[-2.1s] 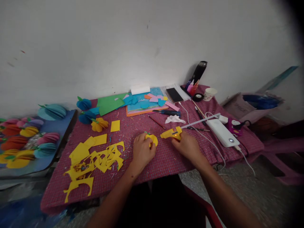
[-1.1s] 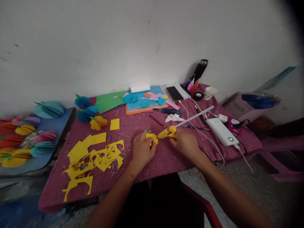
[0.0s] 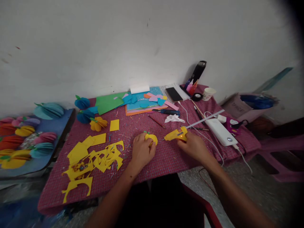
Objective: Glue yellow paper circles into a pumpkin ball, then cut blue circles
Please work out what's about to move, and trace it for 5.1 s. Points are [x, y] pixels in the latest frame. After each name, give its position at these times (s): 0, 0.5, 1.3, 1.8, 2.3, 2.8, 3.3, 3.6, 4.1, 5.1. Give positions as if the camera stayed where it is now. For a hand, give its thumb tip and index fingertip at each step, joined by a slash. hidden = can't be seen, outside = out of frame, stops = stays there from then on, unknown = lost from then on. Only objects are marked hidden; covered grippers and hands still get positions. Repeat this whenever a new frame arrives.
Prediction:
yellow hot glue gun: [178, 134] [183, 133] [182, 133] [183, 133] [182, 133] [182, 133] [182, 133] [183, 132] [173, 132] [168, 133]
left hand: [154, 143]/[153, 144] [154, 143]/[154, 142] [154, 143]/[156, 142] [151, 145]/[151, 135] [150, 145]/[150, 135] [150, 142]/[150, 145] [154, 143]/[151, 145] [155, 145]/[153, 144] stops
right hand: [179, 140]/[183, 140] [183, 139]/[185, 141] [182, 139]/[185, 140] [182, 139]/[185, 141] [181, 139]/[185, 141] [181, 139]/[184, 141] [181, 139]/[184, 140] [181, 139]/[185, 141] [175, 137]/[178, 136] [173, 138]/[174, 134]

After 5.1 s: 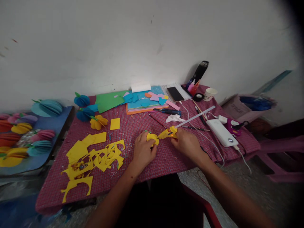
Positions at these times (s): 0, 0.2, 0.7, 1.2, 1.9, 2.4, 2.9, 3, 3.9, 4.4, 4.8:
yellow hot glue gun: [170, 132] [170, 133] [169, 131] [170, 133] [171, 134] [184, 133] [183, 133] [183, 133] [193, 130] [191, 132] [192, 132]
left hand: [155, 145]/[156, 143] [155, 145]/[156, 143] [155, 145]/[156, 143] [155, 145]/[156, 143] [155, 145]/[156, 143] [155, 145]/[154, 133] [152, 143]/[151, 133] [152, 143]/[151, 134] [152, 141]/[151, 137] [151, 140]/[152, 138] [151, 139]/[152, 142]
right hand: [174, 138]/[175, 134] [175, 139]/[176, 135] [174, 136]/[175, 132] [175, 138]/[177, 135] [176, 139]/[176, 135] [183, 138]/[186, 141] [183, 139]/[186, 141] [182, 139]/[186, 141] [192, 137]/[195, 138] stops

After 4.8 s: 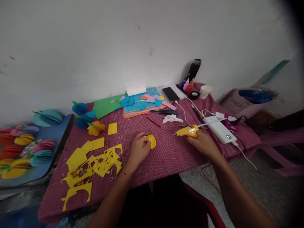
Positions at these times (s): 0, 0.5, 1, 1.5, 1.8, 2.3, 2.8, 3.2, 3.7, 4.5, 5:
left hand: [148, 141]/[150, 144] [149, 140]/[150, 145] [151, 143]/[152, 144] [153, 144]/[153, 144] [153, 144]/[155, 143] [154, 145]/[155, 143] [154, 144]/[151, 138] [151, 146]/[151, 136] [145, 140]/[146, 143] [138, 138]/[141, 140] [145, 138]/[146, 139]
right hand: [188, 137]/[193, 139] [188, 137]/[193, 140] [187, 137]/[192, 140] [188, 137]/[192, 140] [187, 137]/[192, 140] [187, 137]/[192, 139] [187, 137]/[192, 140] [187, 137]/[192, 139] [187, 136]/[192, 136] [152, 146]/[150, 144] [153, 147]/[150, 148]

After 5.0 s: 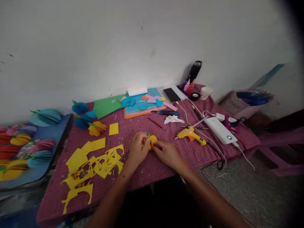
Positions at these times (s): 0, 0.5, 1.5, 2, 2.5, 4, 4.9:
left hand: [148, 139]/[148, 140] [147, 142]/[147, 139] [147, 143]/[152, 138] [147, 143]/[151, 140] [150, 143]/[151, 143] [150, 146]/[152, 143] [153, 149]/[150, 137]
right hand: [155, 147]/[152, 149] [155, 147]/[152, 147] [155, 147]/[151, 148] [155, 144]/[153, 146] [156, 143]/[156, 148] stops

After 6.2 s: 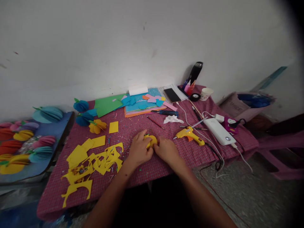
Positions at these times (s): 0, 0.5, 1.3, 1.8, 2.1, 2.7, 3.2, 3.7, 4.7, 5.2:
yellow hot glue gun: [187, 132] [186, 132] [169, 132] [167, 132] [166, 131] [179, 129] [185, 130] stops
left hand: [150, 148]/[153, 141] [151, 148]/[152, 145] [151, 149]/[152, 145] [151, 149]/[152, 145] [150, 149]/[152, 145] [150, 148]/[153, 138] [152, 146]/[150, 132] [151, 147]/[151, 133] [152, 148]/[152, 145] [152, 148]/[153, 143]
right hand: [157, 144]/[159, 144] [191, 138]/[193, 134] [173, 138]/[176, 135] [172, 137]/[174, 136] [172, 136]/[174, 135] [179, 136]/[183, 138] [173, 139]/[170, 136] [152, 142]/[150, 144] [158, 142]/[158, 145] [157, 144]/[153, 141]

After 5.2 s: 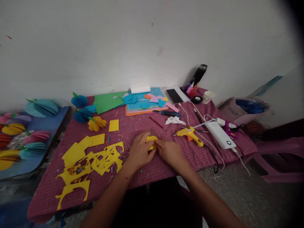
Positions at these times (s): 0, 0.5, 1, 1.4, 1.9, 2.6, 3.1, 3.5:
left hand: [154, 149]/[155, 144] [154, 149]/[155, 145] [155, 149]/[155, 144] [155, 149]/[154, 136] [153, 148]/[154, 135] [155, 149]/[153, 142] [155, 149]/[154, 144] [156, 149]/[154, 146]
right hand: [158, 144]/[155, 141] [158, 144]/[156, 142] [160, 146]/[157, 141] [161, 146]/[158, 140] [156, 144]/[152, 143] [158, 142]/[157, 145] [162, 146]/[159, 149] [192, 139]/[194, 135]

